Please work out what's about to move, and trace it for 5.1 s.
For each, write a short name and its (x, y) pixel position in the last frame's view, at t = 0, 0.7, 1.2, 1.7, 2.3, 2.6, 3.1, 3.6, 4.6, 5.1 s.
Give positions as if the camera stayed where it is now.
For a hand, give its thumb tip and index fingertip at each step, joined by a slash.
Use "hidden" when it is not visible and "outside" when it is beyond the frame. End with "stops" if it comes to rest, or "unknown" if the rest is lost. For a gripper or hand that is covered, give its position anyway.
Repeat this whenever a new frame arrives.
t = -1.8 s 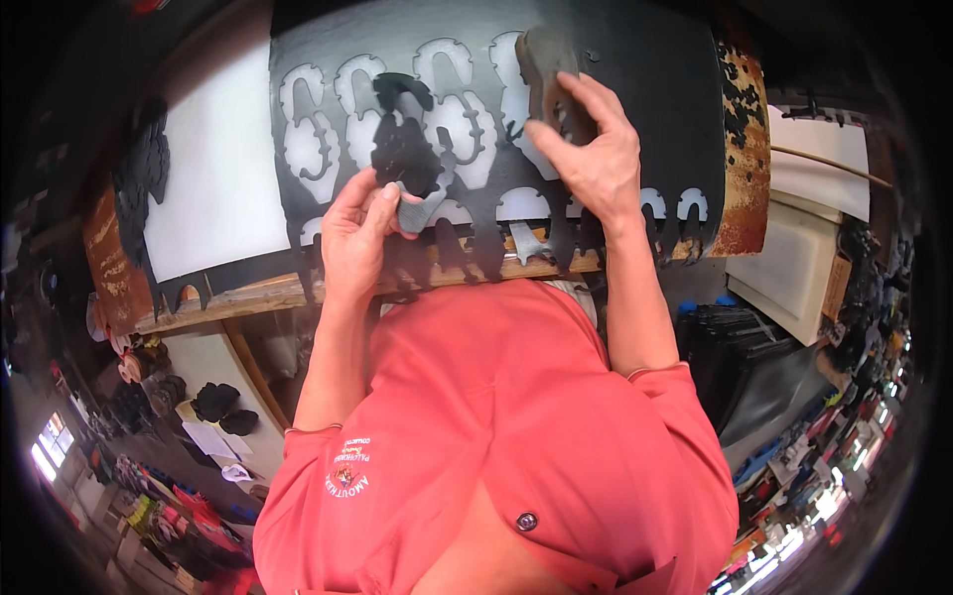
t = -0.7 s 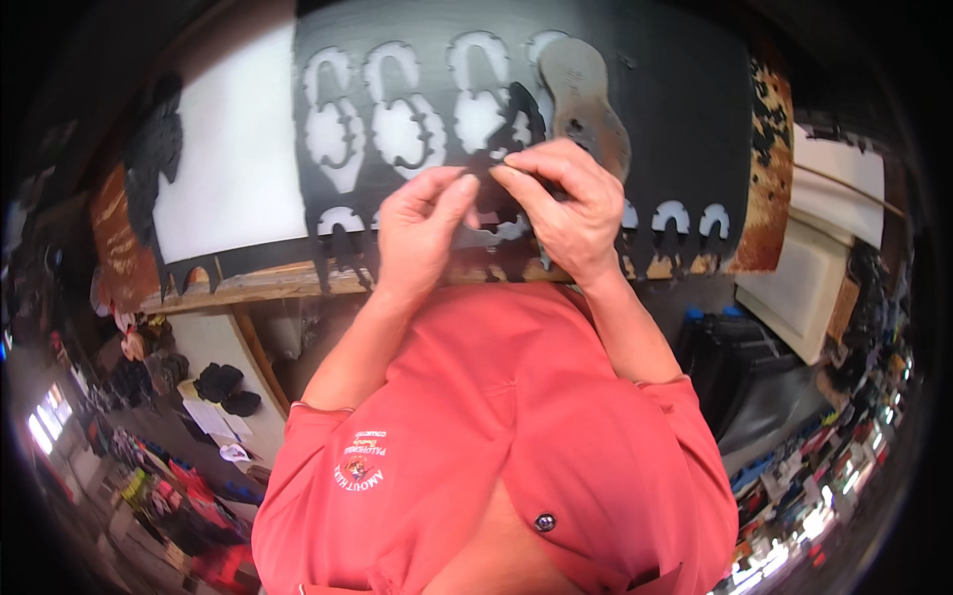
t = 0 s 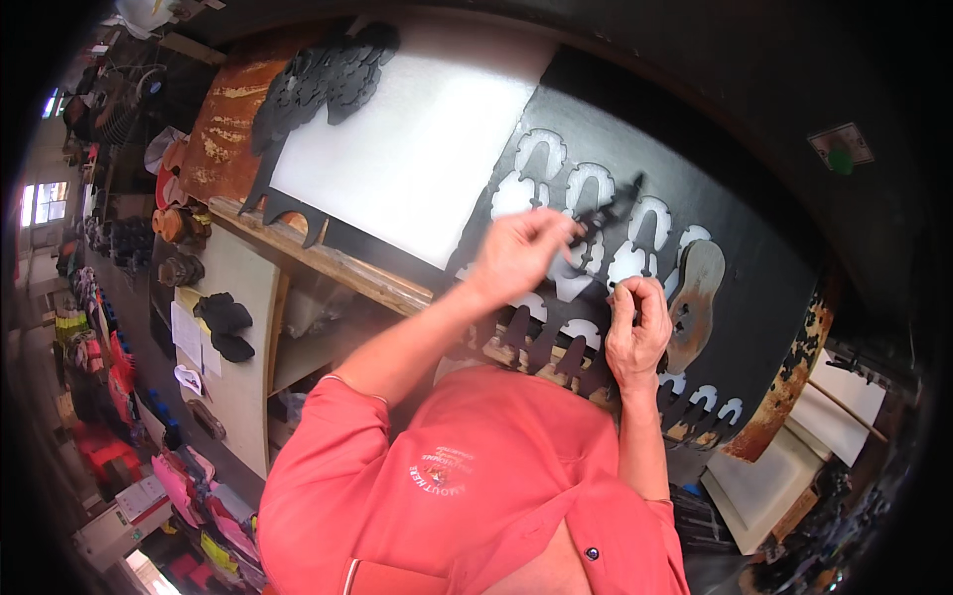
sole-shaped metal cutting die: (694, 302) (694, 302) (762, 336) (732, 306) (728, 298) (727, 334) hidden hidden (744, 309) (754, 321)
black cut-out shoe piece: (599, 220) (383, 57) hidden hidden hidden hidden hidden hidden hidden hidden
large black sheet with cut-out holes: (633, 253) (633, 253) (633, 253) (633, 253) (633, 253) (629, 277) (614, 311) (618, 310) (639, 269) (639, 269)
rusty sliding press table with white cutting board: (529, 208) (529, 208) (529, 208) (529, 208) (529, 208) (559, 214) (553, 243) (557, 240) (545, 229) (545, 229)
left hand: (566, 225)/(576, 236) (389, 83)/(378, 69) (719, 279)/(731, 241) (640, 402)/(652, 390) (567, 359)/(562, 361) (570, 340)/(556, 345) (585, 326)/(565, 322) (588, 337)/(575, 330) (646, 342)/(641, 328) (723, 339)/(718, 337)
right hand: (619, 288)/(624, 288) (713, 346)/(746, 331) (737, 353)/(763, 334) (696, 321)/(735, 305) (693, 310)/(727, 295) (735, 327)/(751, 325) (701, 373)/(696, 375) (658, 368)/(660, 368) (732, 323)/(751, 295) (750, 334)/(760, 303)

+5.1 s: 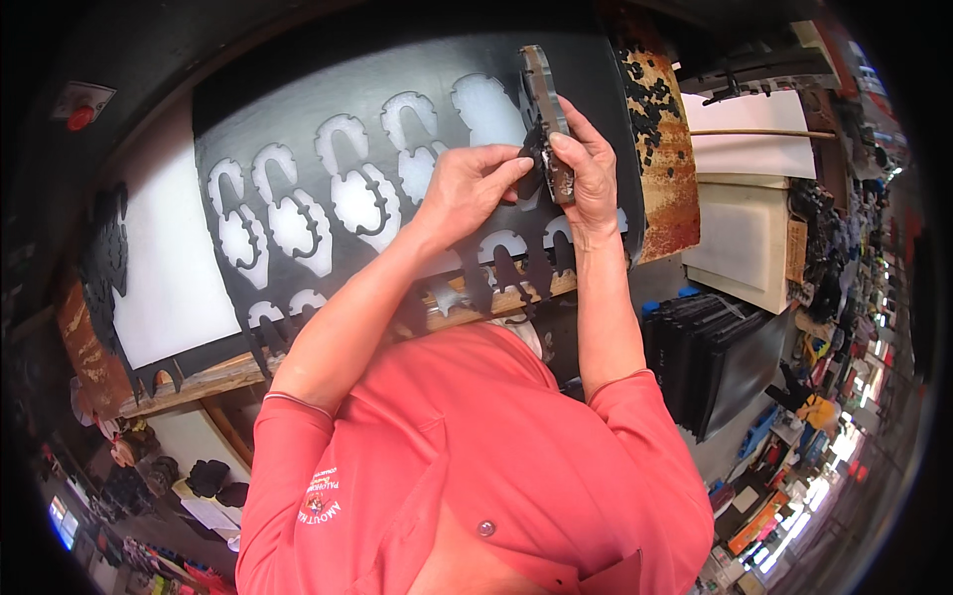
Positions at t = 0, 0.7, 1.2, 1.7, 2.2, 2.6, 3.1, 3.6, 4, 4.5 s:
sole-shaped metal cutting die: (548, 122) (540, 125) (488, 139) (502, 159) (502, 159) (502, 159) (502, 159) (502, 159) (494, 149) (550, 125)
black cut-out shoe piece: (532, 152) (363, 187) (371, 188) (390, 212) (401, 200) (404, 183) (122, 212) hidden hidden hidden
left hand: (526, 166)/(526, 167) (355, 241)/(355, 260) (362, 234)/(368, 212) (386, 247)/(395, 221) (382, 232)/(387, 218) (398, 223)/(406, 212) (121, 227)/(120, 226) (176, 209)/(176, 195) (413, 233)/(408, 219) (369, 254)/(353, 250)
right hand: (550, 138)/(547, 100) (540, 143)/(544, 100) (459, 195)/(467, 152) (398, 231)/(399, 210) (417, 208)/(422, 202) (414, 202)/(410, 195) (421, 185)/(418, 180) (644, 136)/(653, 135) (478, 199)/(508, 142) (530, 165)/(558, 124)

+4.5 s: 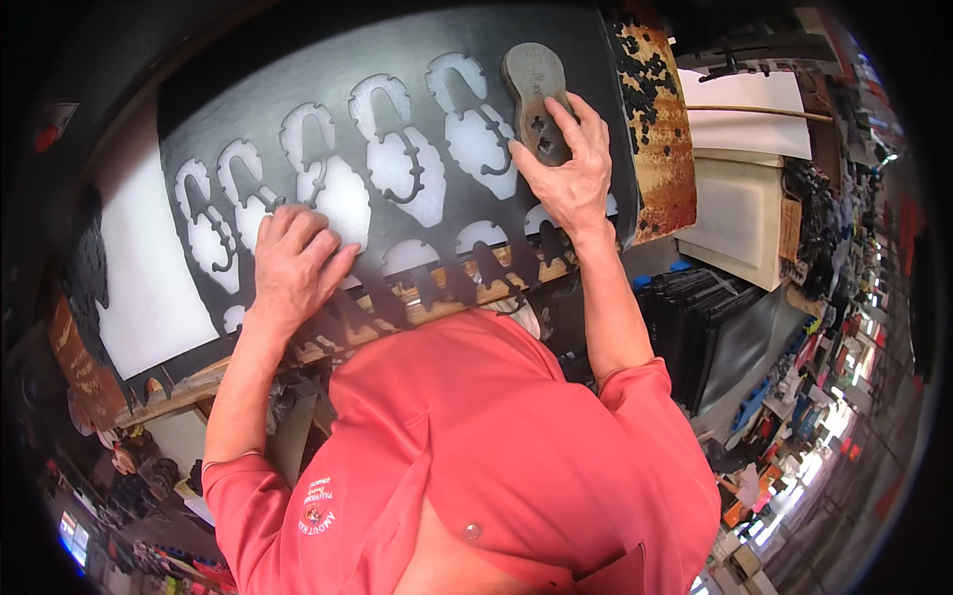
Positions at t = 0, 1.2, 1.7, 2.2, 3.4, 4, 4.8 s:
sole-shaped metal cutting die: (539, 104) (527, 101) (541, 119) (541, 119) (541, 119) (527, 101) (573, 112)
large black sheet with cut-out holes: (372, 164) (362, 170) (356, 185) (421, 210) (383, 169) (387, 144) (387, 144)
rusty sliding press table with white cutting board: (320, 193) (320, 193) (319, 179) (366, 197) (339, 182) (355, 165) (355, 165)
left hand: (349, 247)/(331, 245) (332, 267)/(323, 260) (367, 288)/(358, 303) (376, 268)/(360, 281) (362, 287)/(355, 305) (358, 296)/(346, 315) (518, 147)/(516, 162)
right hand: (517, 145)/(547, 102) (507, 143)/(533, 104) (591, 127)/(601, 120) (552, 207)/(549, 206) (592, 95)/(593, 78) (511, 147)/(534, 93) (575, 132)/(564, 88)

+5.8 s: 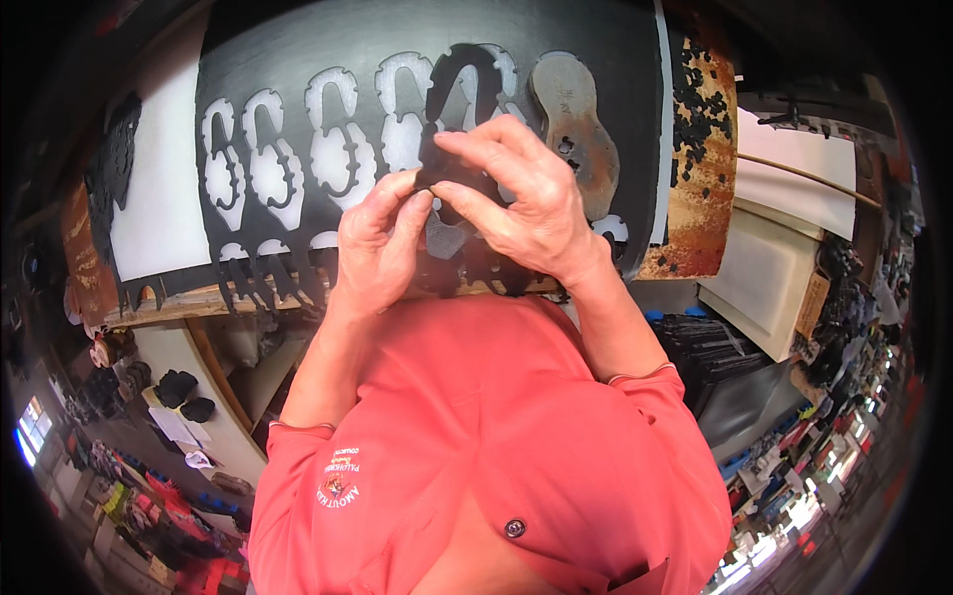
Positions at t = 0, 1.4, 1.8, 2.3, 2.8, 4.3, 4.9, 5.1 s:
black cut-out shoe piece: (456, 134) (533, 217) (508, 268) (525, 189) (573, 189) (569, 150) (553, 140) (491, 72)
left hand: (428, 201)/(432, 171) (522, 241)/(530, 227) (480, 268)/(474, 269) (488, 192)/(481, 206) (554, 177)/(543, 192) (514, 151)/(514, 157) (501, 126)/(506, 124) (454, 55)/(463, 50)
right hand: (445, 189)/(444, 147) (546, 211)/(528, 197) (521, 251)/(501, 226) (549, 189)/(564, 144) (584, 197)/(620, 133) (586, 172)/(613, 130) (615, 126)/(609, 108) (608, 136)/(601, 133)

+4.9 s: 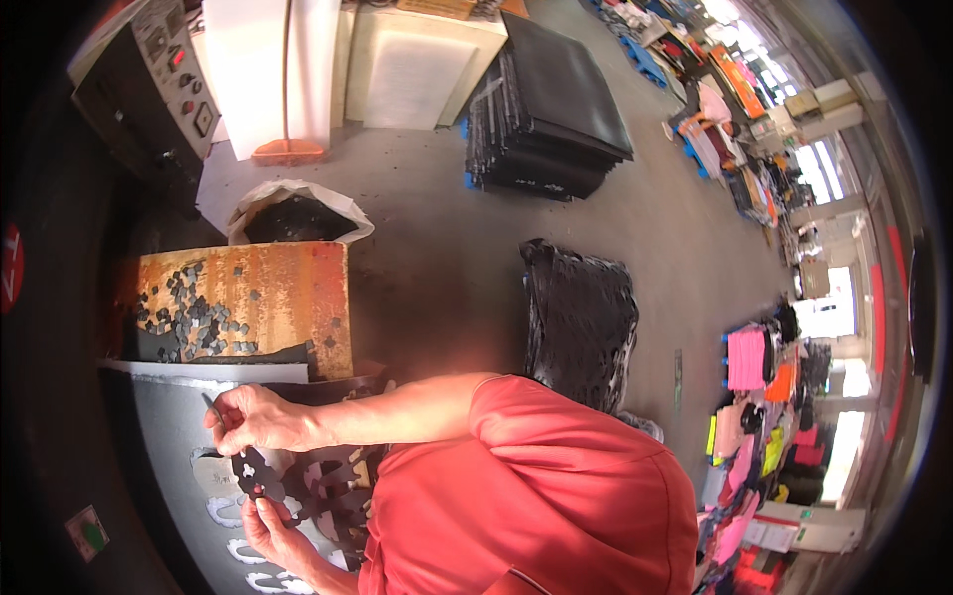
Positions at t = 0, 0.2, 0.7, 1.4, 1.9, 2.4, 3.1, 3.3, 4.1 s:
sole-shaped metal cutting die: (223, 475) (223, 475) (237, 471) (208, 422) (198, 437) (216, 432) (207, 420) (209, 419) hidden
black cut-out shoe piece: (252, 470) (224, 490) (219, 533) (219, 552) (217, 548) (216, 546) (218, 550) (248, 569) (348, 537)
large black sheet with cut-out holes: (223, 513) (223, 513) (223, 513) (223, 513) (223, 513) (223, 513) (223, 513) (223, 513) (291, 545)
rusty sliding press table with white cutting board: (231, 528) (231, 528) (231, 528) (231, 528) (231, 528) (231, 528) (231, 528) (231, 528) (304, 571)
left hand: (255, 500)/(254, 488) (220, 523)/(215, 510) (238, 559)/(232, 556) (242, 563)/(239, 556) (240, 559)/(237, 552) (243, 560)/(239, 553) (244, 562)/(241, 556) (272, 572)/(273, 570) (369, 510)/(368, 529)
right hand: (221, 451)/(213, 438) (231, 449)/(234, 433) (281, 482)/(243, 470) (244, 423)/(206, 406) (225, 419)/(186, 418) (269, 432)/(224, 408) (255, 419)/(222, 398) (259, 418)/(227, 397) (220, 501)/(219, 496)

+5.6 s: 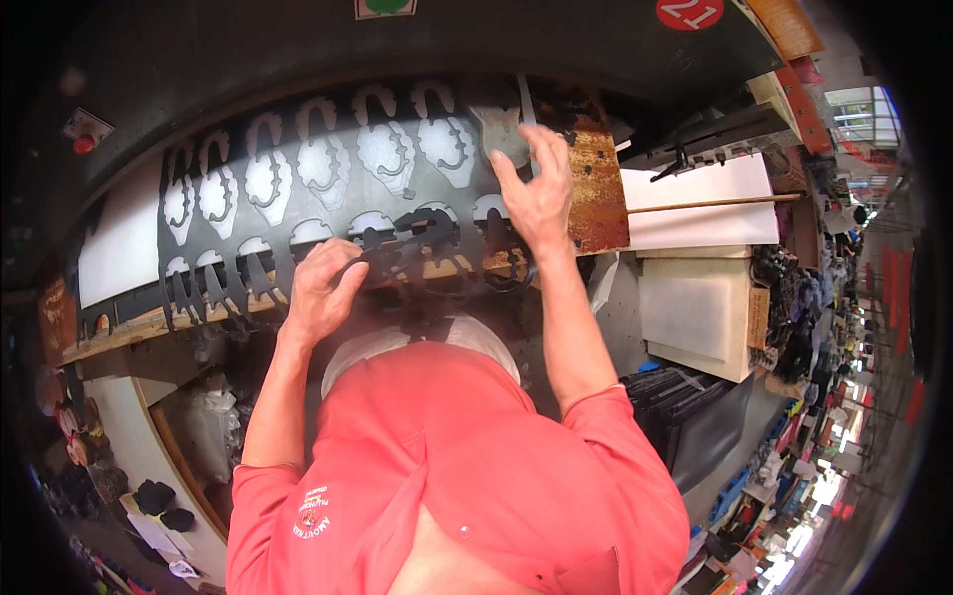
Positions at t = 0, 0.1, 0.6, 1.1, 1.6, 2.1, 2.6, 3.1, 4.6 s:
sole-shaped metal cutting die: (500, 134) (491, 117) (514, 125) (575, 147) (597, 149) (599, 158) (423, 190) (429, 230) (429, 230)
black cut-out shoe piece: (395, 256) (388, 237) (369, 119) (346, 112) (372, 79) stops
black cut-out shoe piece: hidden hidden hidden (540, 122) (536, 116) (491, 105) stops
large black sheet with cut-out holes: (335, 178) (335, 171) (350, 165) stops
rusty sliding press table with white cutting board: (305, 190) (306, 182) (319, 177) stops
left hand: (363, 266)/(360, 260) (351, 261)/(350, 258) (333, 165)/(338, 173) (301, 153)/(302, 143) (355, 141)/(354, 111) (390, 136)/(400, 131) (331, 96)/(346, 95) (452, 138)/(464, 113) (490, 166)/(494, 165)
right hand: (489, 159)/(513, 136) (478, 150)/(508, 117) (530, 148)/(539, 120) (601, 165)/(590, 143) (622, 180)/(620, 144) (635, 189)/(636, 147) (456, 211)/(457, 186) (480, 169)/(474, 149) (529, 181)/(528, 182)

